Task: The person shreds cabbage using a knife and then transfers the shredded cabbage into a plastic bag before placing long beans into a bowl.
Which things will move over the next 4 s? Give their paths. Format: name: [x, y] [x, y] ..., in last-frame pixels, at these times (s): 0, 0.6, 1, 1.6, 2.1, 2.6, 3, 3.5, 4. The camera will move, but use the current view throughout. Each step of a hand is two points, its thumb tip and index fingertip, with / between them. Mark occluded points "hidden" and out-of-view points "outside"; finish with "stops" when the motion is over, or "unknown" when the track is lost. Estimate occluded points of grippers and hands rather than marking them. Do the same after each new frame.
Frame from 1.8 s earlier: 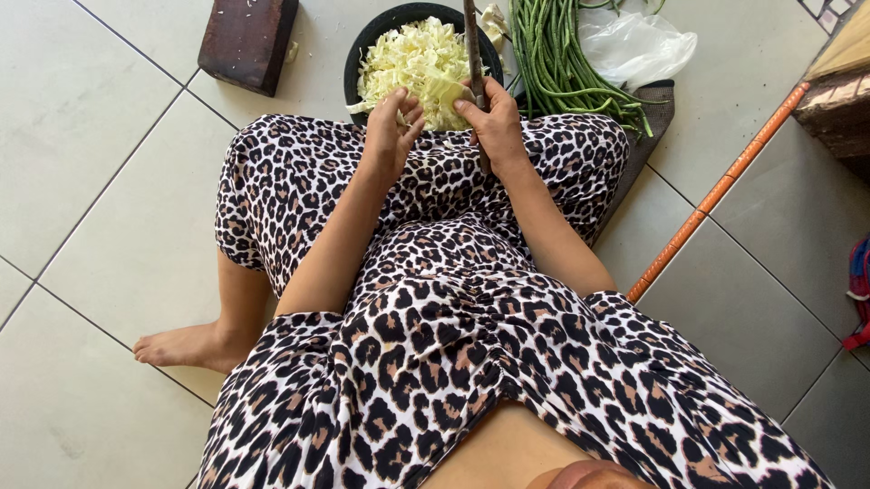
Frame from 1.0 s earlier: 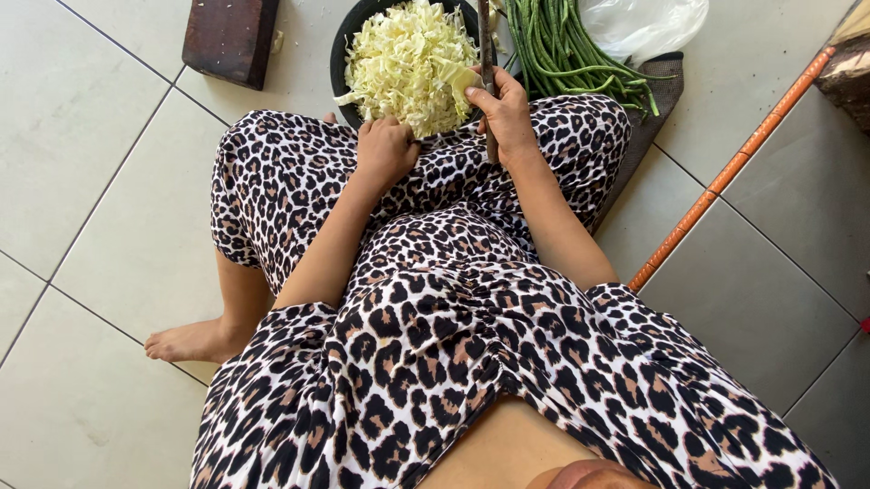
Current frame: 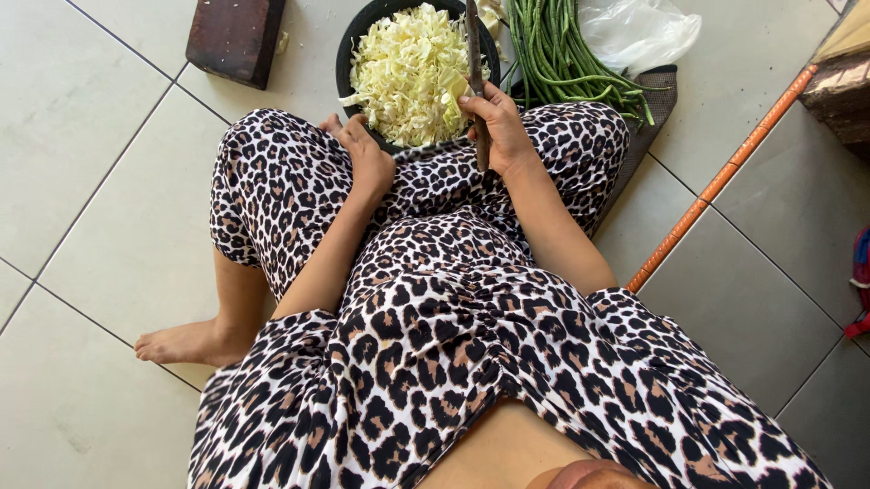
dark-bladed knife: [476, 71] [447, 36] [441, 34] [442, 46] [466, 31] [477, 13] [470, 17] [462, 25] [466, 42]
piece of cabbage leaf: [455, 95] [441, 91] [437, 92] [433, 88] [436, 80] [428, 63] [407, 53] [438, 68] [432, 82]
left hand: [370, 151]/[364, 114] [444, 105]/[434, 62] [439, 105]/[439, 96] [444, 98]/[437, 81] [426, 76]/[417, 63] [417, 73]/[415, 62] [390, 68]/[386, 57] [425, 82]/[423, 57] [420, 84]/[420, 79]
right hand: [463, 95]/[459, 86] [448, 97]/[450, 58] [449, 103]/[445, 60] [445, 98]/[447, 65] [446, 78]/[453, 53] [448, 64]/[459, 53] [454, 71]/[457, 52] [441, 83]/[443, 62] [437, 87]/[445, 85]

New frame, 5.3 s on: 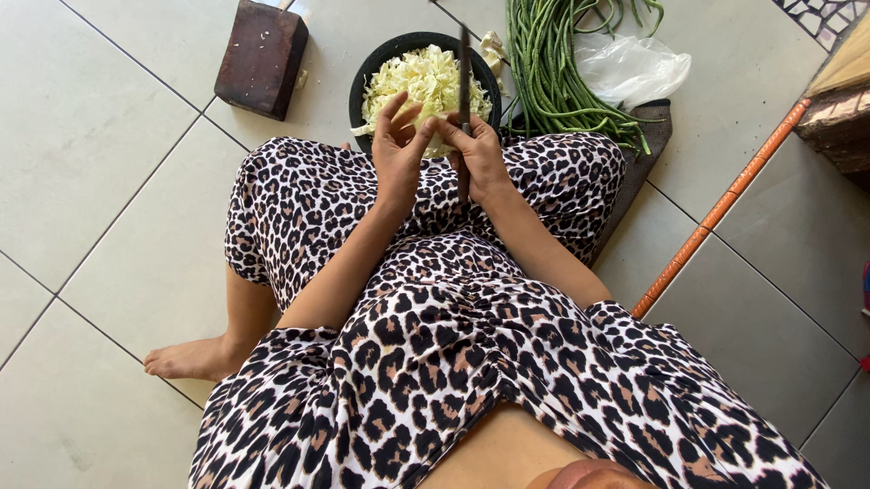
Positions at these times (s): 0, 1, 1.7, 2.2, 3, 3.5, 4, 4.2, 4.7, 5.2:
dark-bladed knife: [465, 102] [461, 103] [419, 117] [423, 111] [418, 102] [414, 103] [431, 109] [433, 94] [409, 111] [409, 99]
piece of cabbage leaf: [430, 120] [432, 124] [415, 126] [419, 123] [420, 115] [420, 115] [427, 124] [408, 121] stops
left hand: [431, 126]/[408, 97] [432, 132]/[423, 112] [417, 125]/[407, 115] [424, 124]/[418, 117] [417, 115]/[418, 107] [416, 117]/[413, 112] [420, 125]/[418, 123] [415, 122]/[411, 112] [414, 122]/[404, 111] [418, 128]/[407, 116]
right hand: [440, 120]/[441, 122] [440, 132]/[438, 132] [441, 139]/[437, 114] [438, 137]/[430, 111] [435, 133]/[430, 108] [428, 123]/[420, 114] [430, 119]/[419, 116] [443, 112]/[433, 106] [425, 137]/[421, 104] [424, 120]/[421, 114]

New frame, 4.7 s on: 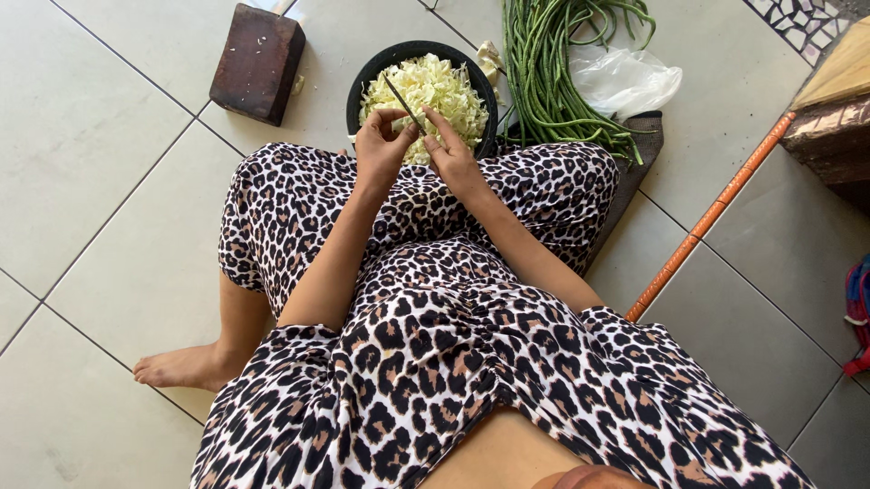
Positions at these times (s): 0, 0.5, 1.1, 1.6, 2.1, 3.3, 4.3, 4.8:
dark-bladed knife: [411, 113] [410, 103] [405, 106] [412, 107] [437, 101] [424, 96] [418, 99] [401, 108]
piece of cabbage leaf: [406, 125] [412, 123] [406, 116] [412, 122] [438, 128] [405, 113] [414, 115] [406, 114]
left hand: [416, 124]/[405, 114] [419, 130]/[409, 118] [405, 116]/[402, 108] [410, 121]/[405, 112] [442, 138]/[434, 127] [408, 115]/[406, 106] [409, 118]/[409, 109] [401, 117]/[400, 112]
right hand: [426, 139]/[423, 107] [425, 122]/[422, 117] [425, 134]/[421, 109] [425, 125]/[419, 113] [449, 115]/[441, 98] [434, 111]/[426, 97] [433, 121]/[430, 100] [418, 131]/[406, 104]

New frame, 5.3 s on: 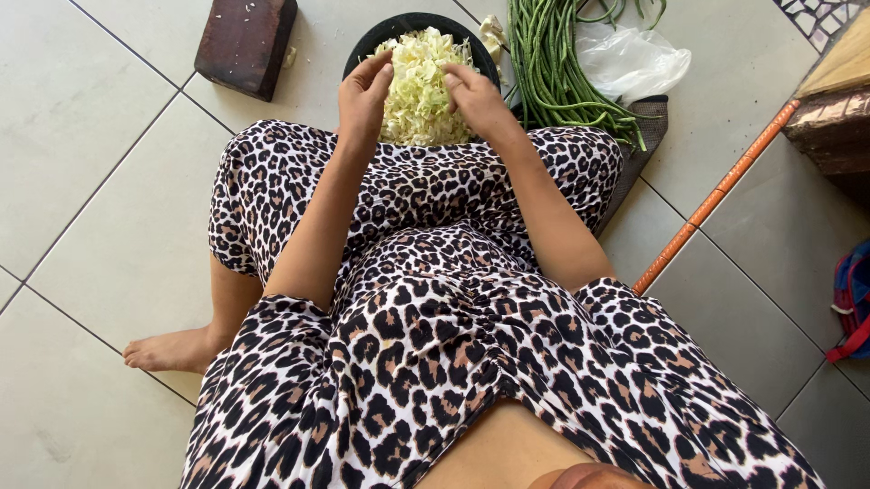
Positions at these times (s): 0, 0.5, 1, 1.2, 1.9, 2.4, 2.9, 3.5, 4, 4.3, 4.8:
dark-bladed knife: [435, 62] [434, 42] [392, 36] [402, 48] [503, 28] [550, 40] [596, 111] stops
white plastic bag: [631, 62] [631, 62] [631, 62] [631, 62] [631, 62] [631, 62] [674, 55] [698, 19] outside [608, 17] [662, 146]
left hand: [389, 68]/[390, 54] [365, 121]/[357, 88] [362, 106]/[352, 71] [371, 90]/[371, 53] [392, 122]/[400, 95] [474, 115]/[485, 70] [553, 118]/[583, 68] [592, 63]/[611, 15] [610, 35]/[605, 41] [589, 8]/[594, 24] [656, 94]/[652, 111]
right hand: [448, 79]/[444, 70] [432, 105]/[440, 75] [419, 96]/[408, 63] [418, 113]/[413, 78] [474, 84]/[482, 59] [499, 95]/[516, 70] [644, 64]/[660, 54] [676, 18]/outside [594, 62]/[608, 30] [659, 106]/[715, 78] [685, 181]/[712, 180]

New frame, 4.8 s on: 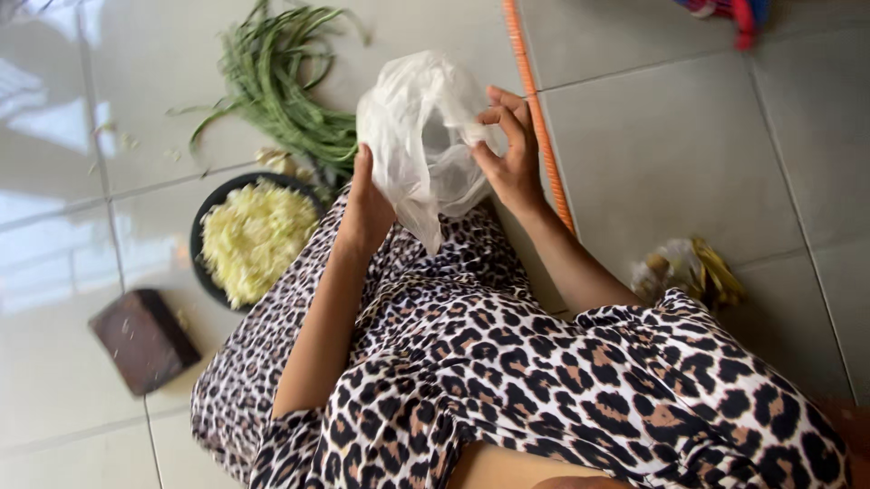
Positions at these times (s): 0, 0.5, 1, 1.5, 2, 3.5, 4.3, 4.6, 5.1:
white plastic bag: [424, 140] [502, 201] [510, 188] [472, 194] [468, 197] [479, 198] [510, 191] [531, 192] [505, 205]
left hand: [362, 145]/[392, 130] [496, 206]/[446, 152] [506, 253]/[453, 176] [490, 224]/[435, 155] [464, 217]/[425, 169] [447, 209]/[430, 183] [475, 185]/[469, 173] [489, 188]/[483, 168] [459, 166]/[472, 163]
right hand: [460, 143]/[473, 121] [563, 194]/[570, 209] [581, 178]/[593, 192] [535, 183]/[551, 158] [531, 178]/[533, 160] [538, 172]/[543, 149] [579, 168]/[575, 162] [617, 161]/[617, 174] [566, 216]/[568, 208]

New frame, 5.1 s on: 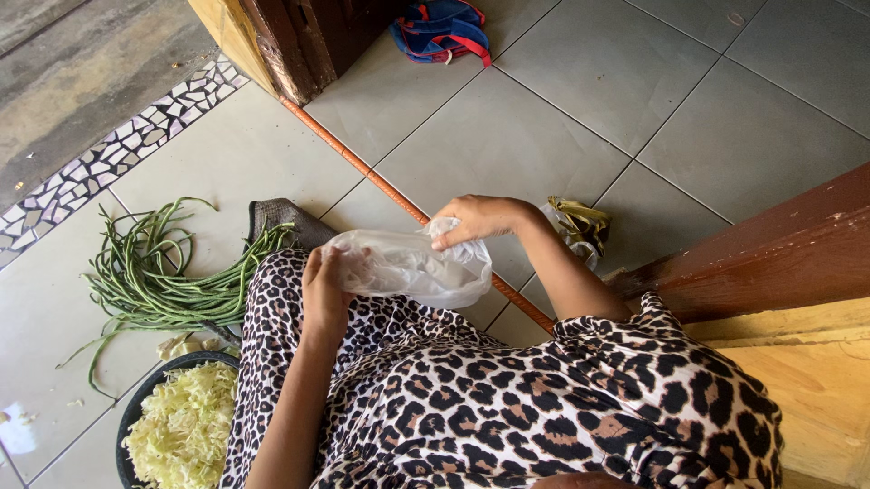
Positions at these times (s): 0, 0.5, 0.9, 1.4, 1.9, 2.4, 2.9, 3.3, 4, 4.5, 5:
white plastic bag: [408, 265] [388, 265] [388, 246] [378, 247] [370, 271] [359, 266] [382, 259] [366, 258] [363, 224] [318, 261] [269, 316]
left hand: [332, 250]/[345, 244] [321, 252]/[332, 252] [345, 280]/[322, 264] [301, 268]/[303, 253] [299, 273]/[315, 263] [297, 282]/[296, 275] [341, 312]/[351, 290] [328, 319]/[309, 271] [303, 280]/[300, 239] [281, 321]/[255, 278] [253, 388]/[208, 369]
right hand: [434, 249]/[440, 242] [431, 229]/[437, 210] [435, 172]/[434, 172] [430, 183]/[426, 181] [412, 199]/[408, 193] [372, 283]/[341, 231] [401, 293]/[352, 236] [415, 290]/[364, 235] [432, 235]/[418, 198] [365, 258]/[344, 220] [330, 296]/[287, 263]

